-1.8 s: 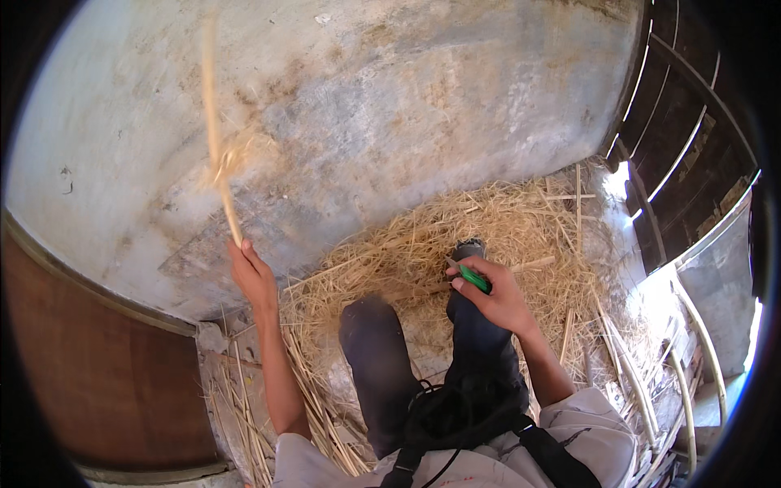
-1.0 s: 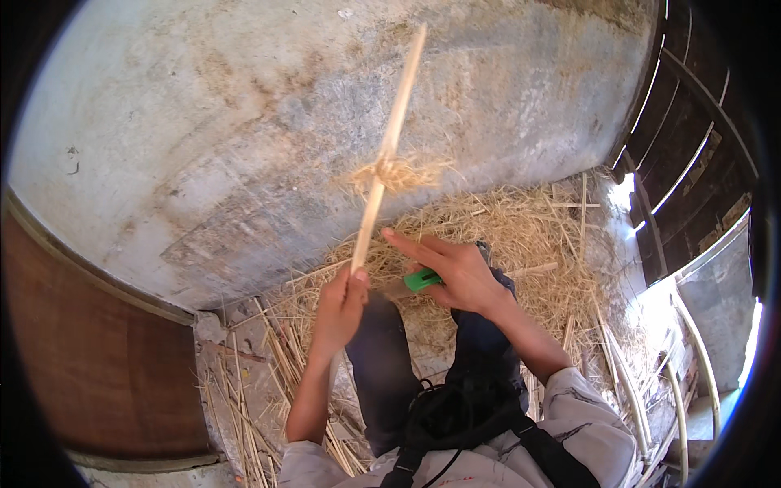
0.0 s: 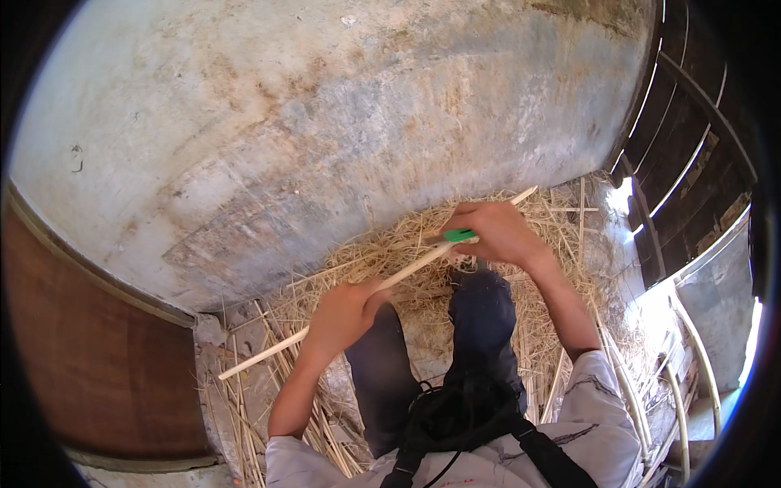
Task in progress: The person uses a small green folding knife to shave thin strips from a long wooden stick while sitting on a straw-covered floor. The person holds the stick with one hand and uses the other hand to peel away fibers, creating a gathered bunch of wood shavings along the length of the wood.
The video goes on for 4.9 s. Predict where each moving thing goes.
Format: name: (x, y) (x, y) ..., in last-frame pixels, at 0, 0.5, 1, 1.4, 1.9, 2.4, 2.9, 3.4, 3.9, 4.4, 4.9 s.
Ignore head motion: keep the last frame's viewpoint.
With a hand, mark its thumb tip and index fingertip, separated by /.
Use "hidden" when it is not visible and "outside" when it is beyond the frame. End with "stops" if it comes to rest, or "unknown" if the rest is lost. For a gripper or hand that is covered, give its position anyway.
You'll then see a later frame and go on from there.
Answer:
long wooden stick with a tuft of shavings: (393, 279) (390, 261) (382, 251) (310, 218) (395, 227) (380, 229) (294, 219) (203, 253) (335, 278) (422, 281) (439, 266)
small green knife: (458, 235) (439, 249) (456, 240) (553, 192) (493, 207) (493, 207) (543, 204) (436, 253) (491, 227) (532, 228) (542, 228)
left hand: (387, 291)/(374, 294) (385, 267)/(375, 288) (375, 263)/(363, 286) (310, 238)/(313, 253) (369, 253)/(372, 278) (357, 263)/(357, 289) (308, 242)/(313, 266) (192, 241)/(231, 257) (310, 250)/(343, 270) (450, 326)/(462, 310) (403, 299)/(396, 273)
right hand: (458, 248)/(446, 231) (444, 252)/(421, 216) (454, 232)/(441, 210) (525, 186)/(521, 171) (470, 196)/(474, 183) (485, 195)/(488, 173) (524, 191)/(520, 174) (420, 265)/(415, 226) (481, 211)/(468, 204) (535, 196)/(515, 199) (548, 196)/(529, 196)

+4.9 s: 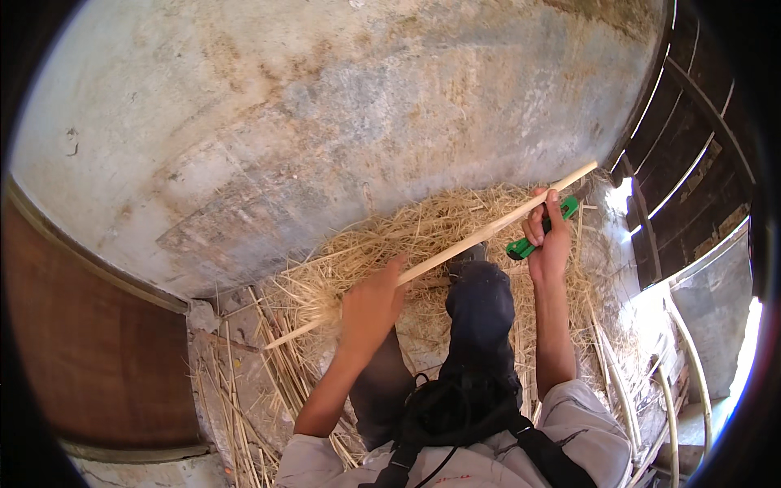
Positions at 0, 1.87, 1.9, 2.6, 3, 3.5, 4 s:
long wooden stick with a tuft of shavings: (442, 257) (483, 227) (485, 223) (484, 249) (484, 258) (480, 224) (478, 203)
small green knife: (547, 223) (636, 216) (636, 216) (614, 225) (621, 222) (603, 211) (486, 262)
left hand: (404, 289)/(398, 263) (268, 288)/(270, 278) (260, 285)/(261, 273) (398, 289)/(390, 263) (391, 309)/(379, 293) (406, 324)/(386, 310) (396, 294)/(423, 324)
right hand: (555, 192)/(535, 191) (654, 194)/(645, 181) (653, 194)/(644, 182) (639, 194)/(624, 183) (645, 195)/(631, 181) (617, 181)/(600, 161) (445, 266)/(438, 246)

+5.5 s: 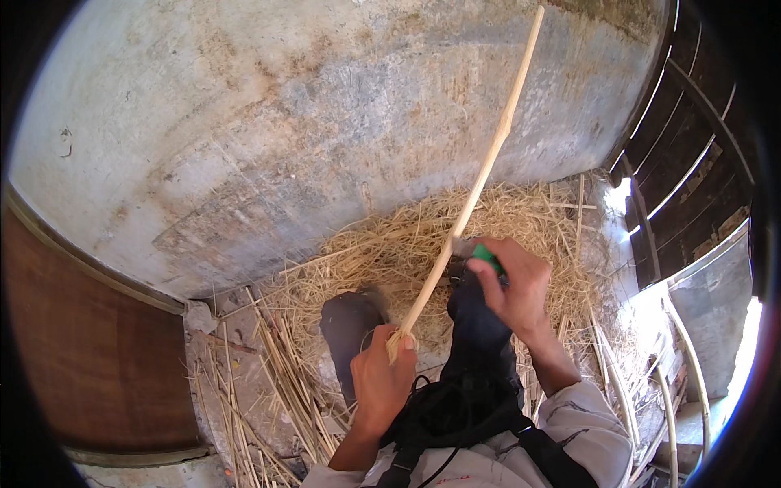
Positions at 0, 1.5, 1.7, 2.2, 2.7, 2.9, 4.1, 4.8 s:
long wooden stick with a tuft of shavings: (461, 222) (453, 207) (448, 209) (461, 213) (456, 214) (454, 213) (453, 248) (436, 238)
small green knife: (483, 255) (473, 272) (454, 309) (453, 296) (462, 275) (461, 274) (493, 229) (445, 296)
left hand: (409, 339)/(398, 332) (410, 321)/(417, 340) (406, 321)/(411, 338) (417, 332)/(410, 343) (411, 338)/(405, 349) (409, 339)/(403, 351) (405, 358)/(399, 366) (397, 354)/(396, 367)
right hand: (469, 261)/(479, 242) (456, 283)/(457, 264) (437, 325)/(443, 295) (441, 309)/(451, 285) (448, 287)/(460, 266) (447, 286)/(458, 262) (472, 244)/(483, 227) (431, 309)/(436, 282)

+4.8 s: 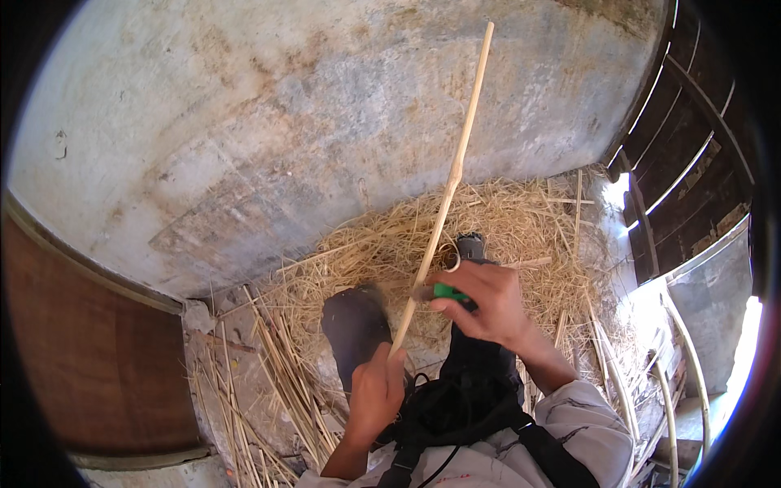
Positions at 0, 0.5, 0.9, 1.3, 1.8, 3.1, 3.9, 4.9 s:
long wooden stick with a tuft of shavings: (436, 234) (442, 237) (443, 237) (434, 240) (437, 236) (433, 242) (440, 246) (450, 243)
small green knife: (445, 293) (459, 270) (468, 252) (471, 250) (461, 248) (459, 244) (487, 238) (504, 216)
left hand: (398, 352)/(396, 365) (402, 357)/(396, 368) (404, 360)/(398, 370) (397, 358)/(393, 369) (398, 360)/(392, 368) (396, 361)/(399, 387) (397, 356)/(397, 381) (400, 359)/(398, 380)
right hand: (431, 306)/(437, 279) (446, 281)/(456, 260) (456, 259)/(466, 246) (450, 258)/(458, 243) (446, 256)/(458, 241) (463, 233)/(445, 252) (453, 233)/(458, 212) (463, 226)/(471, 223)

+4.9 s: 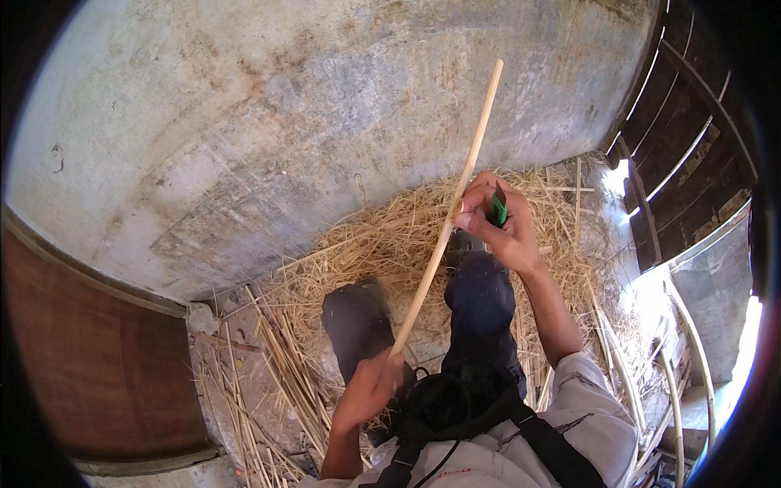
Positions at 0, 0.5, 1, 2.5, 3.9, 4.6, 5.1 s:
long wooden stick with a tuft of shavings: (444, 237) (438, 238) (436, 243) (429, 232) (300, 192) (264, 195) (294, 171)
small green knife: (498, 207) (478, 227) (460, 228) (438, 276) (423, 320) (423, 334) (423, 320)
left hand: (398, 354)/(398, 376) (392, 351)/(390, 367) (388, 354)/(381, 368) (386, 346)/(390, 357) (330, 264)/(373, 270) (312, 252)/(344, 254) (348, 248)/(371, 233)
right hand: (456, 219)/(464, 215) (449, 229)/(450, 210) (459, 228)/(453, 216) (431, 288)/(440, 269) (399, 343)/(395, 316) (410, 356)/(395, 330) (396, 339)/(389, 282)

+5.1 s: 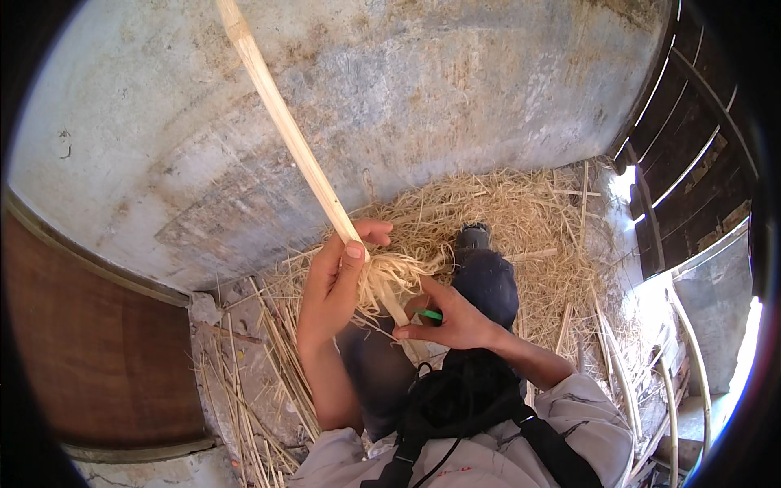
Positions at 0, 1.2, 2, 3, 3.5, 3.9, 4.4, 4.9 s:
long wooden stick with a tuft of shavings: (305, 161) (425, 134) (387, 135) (398, 133) (388, 135) (376, 134) (338, 138) (490, 182)
small green knife: (428, 315) (456, 304) (448, 314) (451, 309) (460, 311) (450, 305) (439, 318) (553, 220)
left hand: (357, 239)/(381, 226) (377, 327)/(377, 321) (391, 283)/(392, 273) (339, 283)/(312, 249) (336, 286)/(335, 272) (260, 256)/(265, 238) (369, 223)/(387, 198) (399, 291)/(409, 260)
right hand: (400, 333)/(395, 276) (420, 313)/(440, 272) (413, 323)/(428, 280) (415, 317)/(429, 278) (423, 318)/(431, 277) (417, 311)/(424, 275) (418, 325)/(416, 294) (530, 213)/(502, 163)

